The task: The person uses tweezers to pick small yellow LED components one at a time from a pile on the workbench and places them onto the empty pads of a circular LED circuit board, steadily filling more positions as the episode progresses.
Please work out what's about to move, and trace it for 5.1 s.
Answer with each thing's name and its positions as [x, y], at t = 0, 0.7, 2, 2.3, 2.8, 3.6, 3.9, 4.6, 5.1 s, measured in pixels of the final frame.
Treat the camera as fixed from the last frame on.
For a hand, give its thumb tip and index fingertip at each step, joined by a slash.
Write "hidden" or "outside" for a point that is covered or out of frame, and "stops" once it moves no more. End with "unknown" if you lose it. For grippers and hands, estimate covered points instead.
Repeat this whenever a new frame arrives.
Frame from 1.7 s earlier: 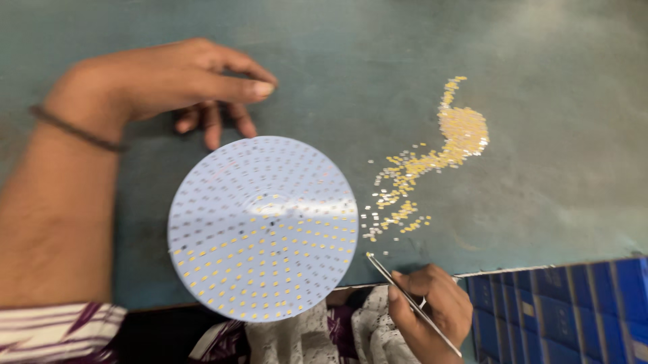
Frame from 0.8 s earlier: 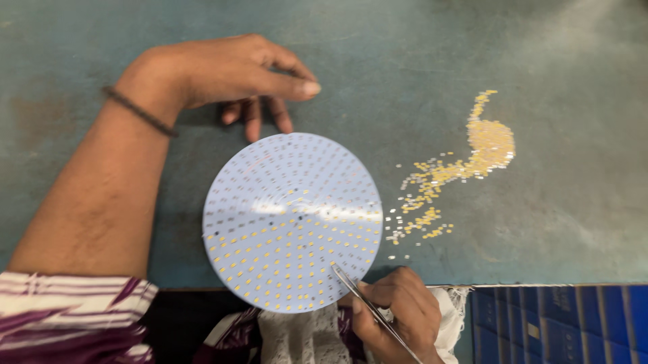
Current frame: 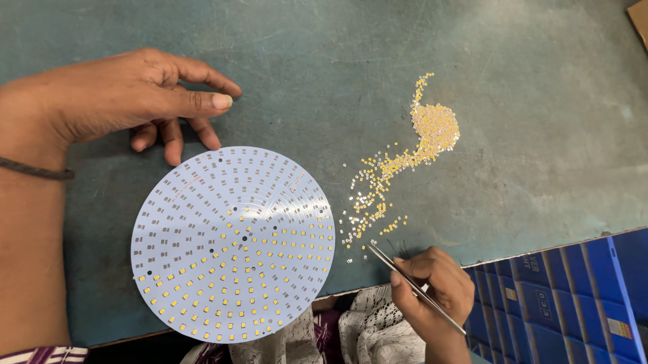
metal tweezers: [417, 289] [413, 291] [406, 286] [404, 289] [405, 283] [402, 298] [408, 292] [391, 307] [395, 308]
small yellow LED chip: hidden hidden hidden hidden [352, 245] [345, 264] [345, 263] [331, 275] hidden
left hand: [226, 103]/[231, 95] [229, 104]/[233, 95] [237, 102]/[239, 97] stops
right hand: [389, 270]/[407, 273] [387, 276]/[405, 274] [375, 274]/[390, 270] [378, 278]/[392, 272] [377, 272]/[396, 272] [376, 288]/[389, 283] [379, 284]/[392, 277] [361, 298]/[377, 295] [367, 294]/[382, 291]

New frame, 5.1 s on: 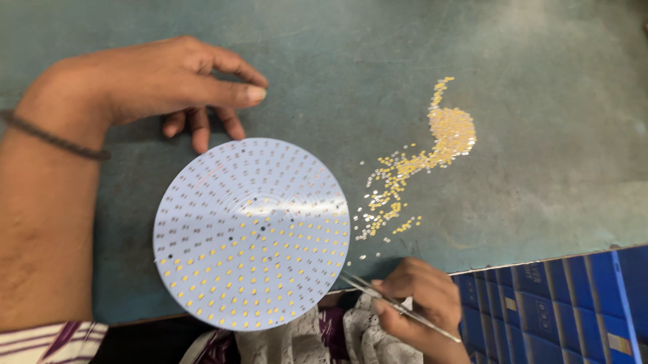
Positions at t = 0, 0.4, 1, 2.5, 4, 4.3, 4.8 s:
metal tweezers: [401, 308] [431, 273] [427, 288] [388, 294] [390, 304] [370, 302] [434, 276]
small yellow LED chip: hidden hidden [371, 249] [328, 259] hidden hidden hidden
small yellow LED chip: hidden hidden hidden hidden [332, 263] [316, 259] hidden
right hand: [373, 293]/[389, 290] [407, 252]/[415, 247] [399, 271]/[417, 271] [359, 281]/[376, 279] [357, 285]/[373, 283] [342, 283]/[356, 279] [407, 253]/[418, 255]

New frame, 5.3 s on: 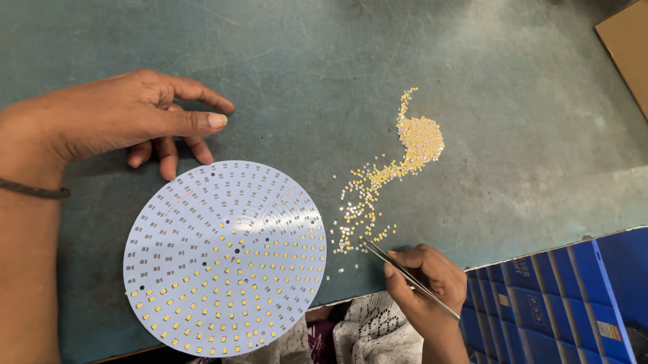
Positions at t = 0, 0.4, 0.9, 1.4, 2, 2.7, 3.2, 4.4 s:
metal tweezers: [413, 281] [411, 278] [329, 324] [332, 323] [401, 277] [395, 281] [335, 339] [401, 290]
left hand: [228, 123]/[226, 114] [230, 123]/[221, 112] [237, 114]/[240, 106] [247, 117]/[241, 106] [232, 119]/[230, 111] [234, 119]/[231, 111] [235, 115]/[238, 103] [218, 125]/[214, 113]
right hand: [388, 261]/[398, 261] [387, 259]/[398, 258] [309, 306]/[322, 302] [310, 303]/[323, 303] [378, 261]/[389, 259] [370, 266]/[385, 267] [315, 324]/[328, 318] [380, 271]/[395, 276]

